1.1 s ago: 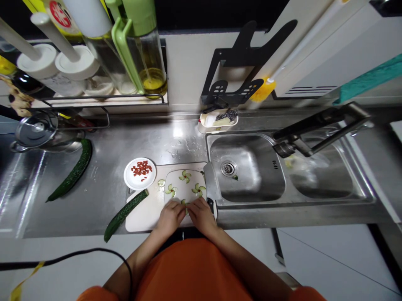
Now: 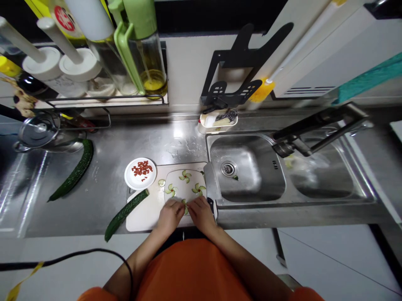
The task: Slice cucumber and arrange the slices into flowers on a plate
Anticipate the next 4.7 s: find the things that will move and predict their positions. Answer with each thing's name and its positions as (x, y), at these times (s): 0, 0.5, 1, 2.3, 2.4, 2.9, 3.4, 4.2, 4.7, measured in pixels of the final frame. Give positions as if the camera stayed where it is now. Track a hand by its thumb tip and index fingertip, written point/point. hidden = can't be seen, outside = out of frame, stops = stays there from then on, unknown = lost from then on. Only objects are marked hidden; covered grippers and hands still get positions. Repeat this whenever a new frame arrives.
white plate with cucumber flowers: (185, 191) (185, 191) (185, 191) (185, 192) (185, 193) (184, 190) (180, 186) (177, 185) (180, 183)
left hand: (183, 207)/(185, 208) (184, 209)/(186, 209) (183, 210)/(185, 210) (172, 205)/(169, 201) (172, 205)/(168, 201) (170, 203)/(166, 199) (164, 201)/(162, 194) (157, 201)/(158, 193) (159, 199)/(161, 192)
right hand: (190, 207)/(187, 208) (189, 207)/(188, 209) (188, 207)/(187, 209) (207, 198)/(205, 193) (207, 197)/(206, 193) (206, 193)/(206, 193) (199, 191)/(202, 182) (194, 192)/(198, 176) (198, 190)/(200, 176)

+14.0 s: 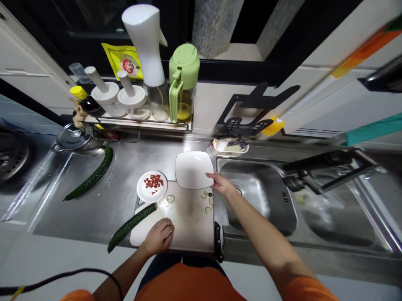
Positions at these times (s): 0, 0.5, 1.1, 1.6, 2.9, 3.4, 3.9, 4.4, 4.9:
cucumber with a cut end: (131, 225) (131, 225) (131, 225) (131, 225) (131, 223) (140, 222) (164, 222) (165, 222) (159, 223)
black-handled kitchen knife: (219, 222) (219, 222) (219, 222) (219, 222) (225, 213) (206, 219) (198, 217) (194, 213) (196, 210)
left hand: (171, 233)/(175, 231) (171, 233)/(174, 230) (171, 234)/(175, 230) (172, 235)/(175, 230) (149, 222)/(146, 214) (153, 221)/(153, 210) (177, 220)/(177, 210) (177, 221)/(176, 211) (176, 221)/(179, 214)
right hand: (205, 176)/(205, 170) (202, 173)/(203, 167) (201, 172)/(203, 170) (202, 173)/(207, 173) (222, 230)/(225, 227) (211, 242)/(211, 235) (203, 241)/(200, 229) (199, 232)/(198, 223) (201, 229)/(199, 225)

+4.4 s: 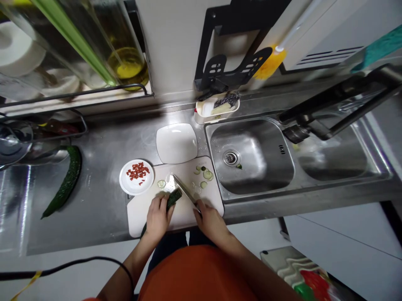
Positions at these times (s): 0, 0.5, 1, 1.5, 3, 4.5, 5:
cucumber with a cut end: (161, 209) (154, 213) (152, 207) (157, 212) (155, 218) stops
black-handled kitchen knife: (188, 194) (189, 191) (188, 189) (185, 190) (192, 211) (193, 211) (191, 208)
left hand: (173, 205)/(169, 196) (171, 207)/(173, 199) (173, 204)/(171, 191) (175, 206)/(174, 191) (181, 208)/(183, 203) stops
right hand: (197, 211)/(196, 201) (199, 207)/(196, 203) (200, 207)/(197, 204) (204, 210)/(193, 201) (218, 233)/(203, 220) (219, 234)/(204, 225) (214, 229)/(202, 223)

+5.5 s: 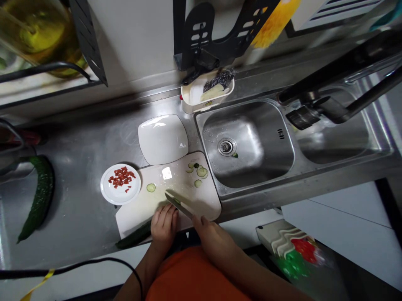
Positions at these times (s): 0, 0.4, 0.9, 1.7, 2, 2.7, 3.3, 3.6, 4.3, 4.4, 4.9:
black-handled kitchen knife: (182, 207) (179, 203) (183, 203) (191, 218) (191, 218) (187, 214) (182, 209) (180, 206) (179, 201) (180, 201) (188, 217)
right hand: (206, 228)/(194, 223) (200, 223)/(190, 219) (208, 228)/(195, 220) (221, 246)/(203, 231) (220, 245)/(203, 231) (214, 239)/(199, 231) (205, 232)/(194, 225) (202, 226)/(192, 222) (200, 221)/(191, 217) (203, 223)/(193, 217) (214, 243)/(201, 232)

